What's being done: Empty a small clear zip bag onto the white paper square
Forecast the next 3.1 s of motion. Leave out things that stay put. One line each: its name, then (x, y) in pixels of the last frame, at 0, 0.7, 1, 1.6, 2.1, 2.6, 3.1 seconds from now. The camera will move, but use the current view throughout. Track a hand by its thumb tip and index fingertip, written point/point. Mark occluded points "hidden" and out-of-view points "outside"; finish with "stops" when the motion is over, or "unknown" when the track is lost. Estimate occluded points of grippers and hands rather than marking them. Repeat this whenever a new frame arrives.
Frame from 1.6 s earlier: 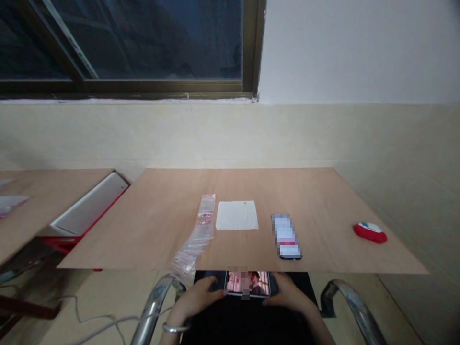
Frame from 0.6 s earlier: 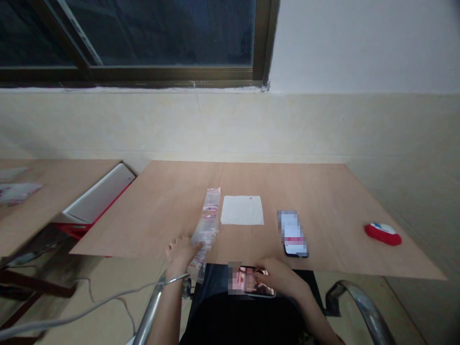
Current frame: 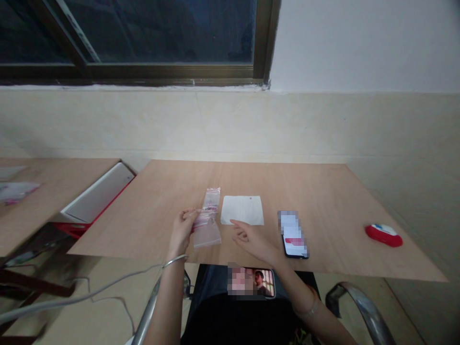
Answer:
small clear zip bag: hidden (214, 207) (219, 210) (241, 200) (251, 196) (248, 204) (243, 201)
pile of clear zip bags with red seals: (207, 220) (208, 202) stops
left hand: (201, 210)/(195, 210) (208, 219)/(209, 205) (223, 215)/(223, 204) (244, 200)/(244, 194) (248, 195)/(249, 198) (254, 203)/(252, 213) (238, 197)/(238, 207)
right hand: (233, 238)/(229, 221) (218, 209)/(219, 205) (220, 206)/(219, 208) (242, 196)/(241, 199) (248, 195)/(247, 197) (247, 199)/(247, 206) (240, 198)/(246, 202)

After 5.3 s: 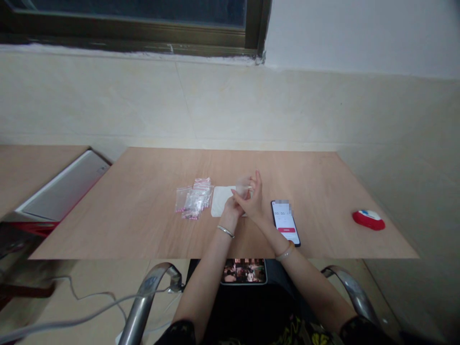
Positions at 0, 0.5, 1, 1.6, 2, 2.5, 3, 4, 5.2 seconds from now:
small clear zip bag: (244, 188) (262, 179) (261, 185) (260, 186) (259, 186) (260, 187) stops
small clear zip bag: (186, 199) (186, 199) (186, 199) (186, 199) (186, 199) (186, 199) (186, 199) (188, 198) (244, 207)
smartphone with white and pink screen: (285, 222) (285, 222) (285, 222) (285, 222) (285, 222) (285, 222) (284, 224) (304, 211) (306, 210)
left hand: (244, 190)/(250, 190) (242, 188)/(242, 195) (242, 193)/(241, 194) (242, 194)/(241, 194) (251, 204)/(253, 195) (252, 204)/(254, 194) (255, 202)/(256, 193) (201, 198)/(188, 193) (239, 211)/(247, 208)
right hand: (233, 192)/(256, 171) (256, 180)/(262, 173) (255, 184)/(263, 175) (257, 184)/(260, 177) (255, 188)/(260, 176) (256, 186)/(262, 174) (273, 212)/(291, 194) (294, 196)/(313, 188) (252, 198)/(252, 213)

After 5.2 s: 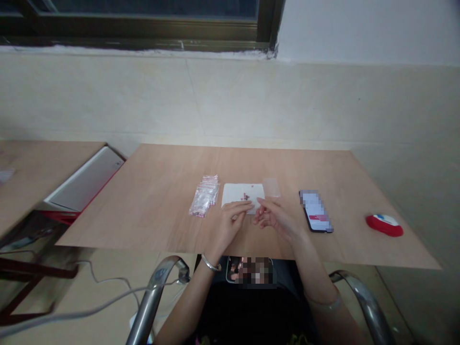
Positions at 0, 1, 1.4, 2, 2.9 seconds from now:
small clear zip bag: (252, 207) (258, 208) (260, 201) (253, 203) (250, 197)
left hand: (246, 210)/(255, 207) (255, 207)/(260, 200) (259, 197)/(264, 195) (253, 199)/(253, 212) (250, 197)/(255, 194)
right hand: (260, 198)/(260, 213) (263, 200)/(261, 203) (258, 193)/(258, 198) (252, 196)/(252, 203) (254, 197)/(255, 203)

